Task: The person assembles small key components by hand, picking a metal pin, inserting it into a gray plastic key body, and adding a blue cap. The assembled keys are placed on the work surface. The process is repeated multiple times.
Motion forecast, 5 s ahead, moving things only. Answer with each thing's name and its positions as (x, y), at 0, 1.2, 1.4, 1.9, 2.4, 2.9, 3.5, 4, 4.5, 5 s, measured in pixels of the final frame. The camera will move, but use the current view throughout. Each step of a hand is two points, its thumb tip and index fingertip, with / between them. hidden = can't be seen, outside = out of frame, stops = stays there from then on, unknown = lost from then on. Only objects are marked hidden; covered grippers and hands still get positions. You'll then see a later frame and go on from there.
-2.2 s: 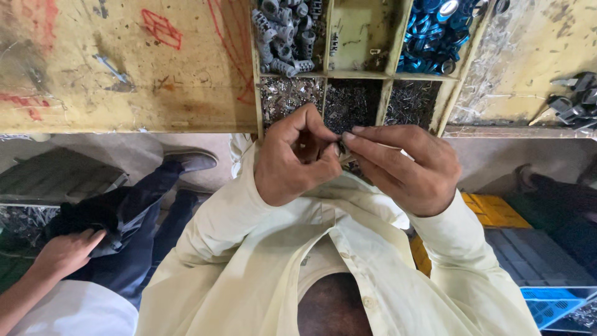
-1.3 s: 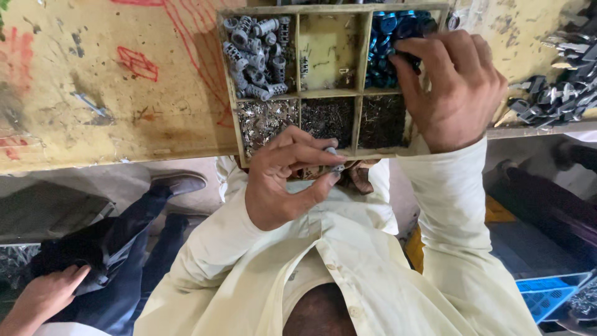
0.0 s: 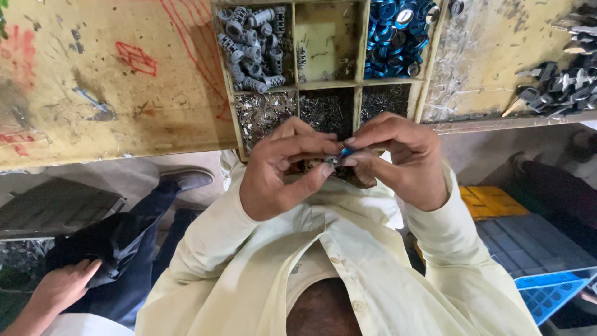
gray lock cylinder: (331, 162) (332, 164) (329, 168) (311, 190) (467, 58) (455, 67) stops
blue cap: (346, 152) (341, 166) (341, 169) (326, 188) (389, 135) (458, 77) stops
black-headed keys on a ring: hidden (524, 120) (361, 175) (336, 181) (467, 87) (461, 91) stops
tiny metal shutter piece: hidden hidden hidden hidden hidden hidden (301, 147) (333, 155) (326, 153) (333, 163)
left hand: (327, 170)/(336, 147) (330, 175)/(340, 155) (330, 176)/(341, 156) (321, 203)/(326, 186) (276, 143)/(273, 137) (276, 148)/(272, 138) (296, 152)/(289, 143) (317, 164)/(326, 150) (317, 165)/(317, 148) (323, 174)/(329, 164)
right hand: (358, 159)/(359, 141) (518, 114)/(540, 107) (374, 173)/(377, 166) (351, 200)/(327, 189) (469, 103)/(476, 85) (328, 136)/(327, 128) (338, 142)/(339, 130) (347, 159)/(346, 151) (338, 151)/(351, 140) (388, 122)/(395, 122)

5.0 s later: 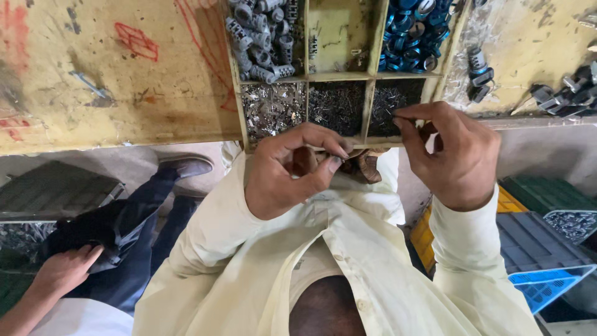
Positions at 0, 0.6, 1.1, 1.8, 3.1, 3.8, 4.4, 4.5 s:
gray lock cylinder: hidden hidden hidden hidden hidden (339, 157) (348, 178) (327, 157)
tiny metal shutter piece: (341, 158) (372, 157) (361, 154) (359, 144) (264, 132) (327, 153) hidden hidden
left hand: (330, 169)/(337, 158) (363, 168)/(372, 158) (353, 162)/(360, 155) (345, 150)/(356, 141) (264, 140)/(262, 127) (327, 167)/(315, 154) (328, 190)/(354, 153) (319, 170)/(333, 147)
right hand: (400, 115)/(408, 115) (407, 129)/(413, 130) (422, 108)/(426, 112) (364, 146)/(379, 147) (276, 53)/(273, 38) (350, 155)/(348, 143) (339, 177)/(351, 183) (350, 154)/(360, 156)

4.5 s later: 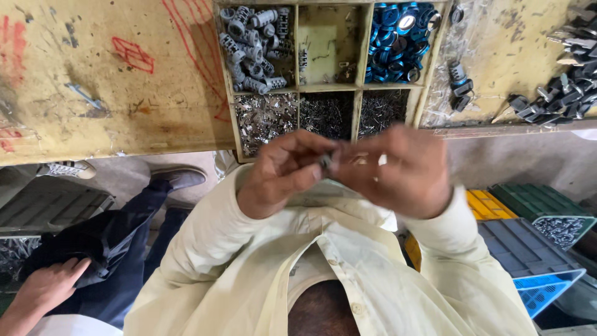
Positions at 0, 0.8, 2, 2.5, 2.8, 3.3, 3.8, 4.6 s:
gray lock cylinder: (456, 72) (456, 72) (456, 72) (456, 72) (473, 79) (379, 110) (334, 150) hidden
blue cap: (459, 81) (459, 81) (459, 81) (459, 81) (478, 90) (376, 121) (338, 160) hidden
black-headed keys on a ring: (462, 95) (462, 95) (462, 95) (462, 95) (478, 107) (371, 144) (348, 172) hidden
gray lock cylinder: (326, 162) (352, 151) (346, 167) (353, 168) (344, 161) (340, 160) (320, 179) hidden
blue cap: hidden hidden (353, 168) (364, 171) (356, 164) (349, 160) (338, 181) hidden
left hand: (318, 175)/(332, 153) (348, 170)/(361, 130) (345, 177)/(353, 151) (353, 184)/(360, 162) (343, 171)/(355, 153) (337, 166)/(348, 149) (322, 195)/(320, 170) (278, 142)/(273, 125)
right hand: (348, 160)/(357, 162) (400, 95)/(414, 89) (364, 169)/(373, 146) (485, 114)/(503, 103) (465, 118)/(495, 108) (371, 160)/(398, 152) (352, 193)/(358, 173) (363, 117)/(372, 113)

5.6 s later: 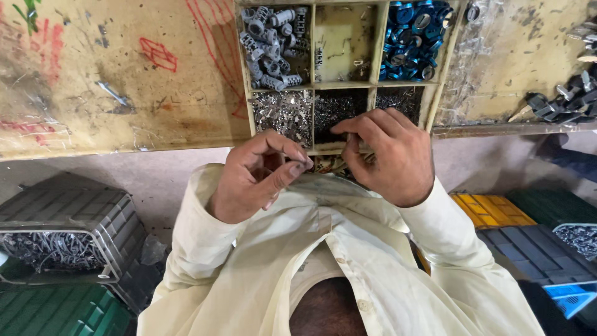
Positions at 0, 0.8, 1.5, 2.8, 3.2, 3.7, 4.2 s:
tiny metal shutter piece: (306, 163) (357, 147) (353, 152) (357, 154) (374, 135) (373, 139) (358, 150)
left hand: (298, 166)/(298, 157) (340, 154)/(345, 139) (339, 156)/(345, 144) (349, 166)/(354, 154) (359, 140)/(374, 139) (358, 146)/(371, 141) (336, 160)/(341, 150)
right hand: (354, 138)/(342, 127) (371, 156)/(373, 146) (366, 159)/(362, 154) (409, 134)/(415, 122) (377, 146)/(397, 142) (376, 147)/(396, 145) (380, 171)/(387, 160)

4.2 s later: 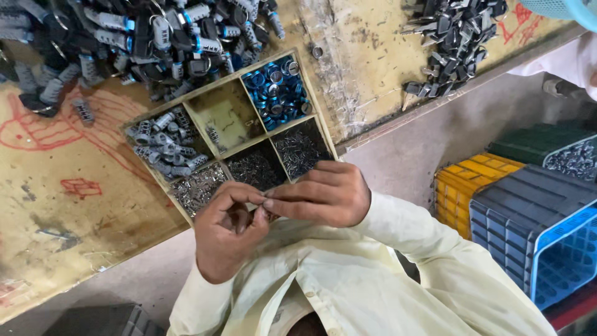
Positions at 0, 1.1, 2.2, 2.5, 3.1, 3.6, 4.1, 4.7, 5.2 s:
gray lock cylinder: hidden hidden (261, 212) (248, 217) (271, 216) (262, 202) (259, 209) (277, 227) (275, 214)
blue cap: hidden hidden hidden hidden hidden hidden (274, 196) (286, 225) (284, 213)
tiny metal shutter piece: (265, 202) (254, 221) (240, 219) hidden hidden hidden hidden hidden hidden
left hand: (261, 213)/(260, 204) (253, 230)/(250, 220) (241, 227)/(229, 224) (248, 228)/(230, 223) (262, 232)/(249, 219) (267, 223)/(263, 203) (262, 221)/(258, 199) (290, 242)/(283, 218) (284, 226)/(279, 204)
right hand: (282, 213)/(272, 207) outside/(277, 335) (266, 211)/(258, 199) (257, 208)/(246, 205) (260, 227)/(262, 212) (269, 125)/(264, 121) (283, 199)/(281, 183) (292, 225)/(291, 207) (388, 119)/(411, 109)

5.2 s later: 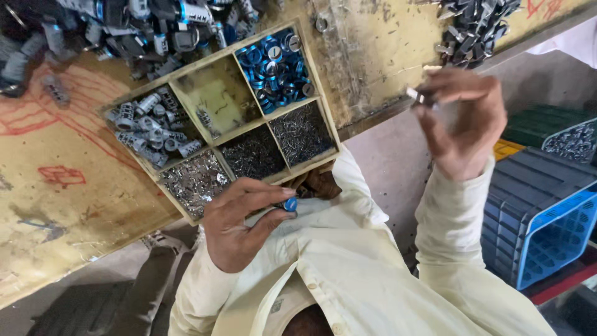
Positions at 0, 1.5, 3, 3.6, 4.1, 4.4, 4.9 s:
gray lock cylinder: (280, 203) (328, 84) stops
blue cap: (290, 203) (338, 91) stops
black-headed keys on a ring: (424, 95) (344, 96) stops
tiny metal shutter piece: hidden hidden (194, 202) (247, 203) (248, 205) (248, 207) (257, 200)
left hand: (289, 216)/(284, 193) (309, 312)/(312, 308) (191, 212)/(184, 205) (233, 217)/(237, 200) (234, 219)/(231, 205) (245, 222)/(242, 205) (254, 213)/(251, 201)
right hand: (411, 103)/(439, 92) (241, 179)/(239, 174) (253, 191)/(247, 186) (266, 206)/(260, 199) (263, 203)/(261, 195) (261, 200)/(269, 181) (283, 164)/(280, 157)

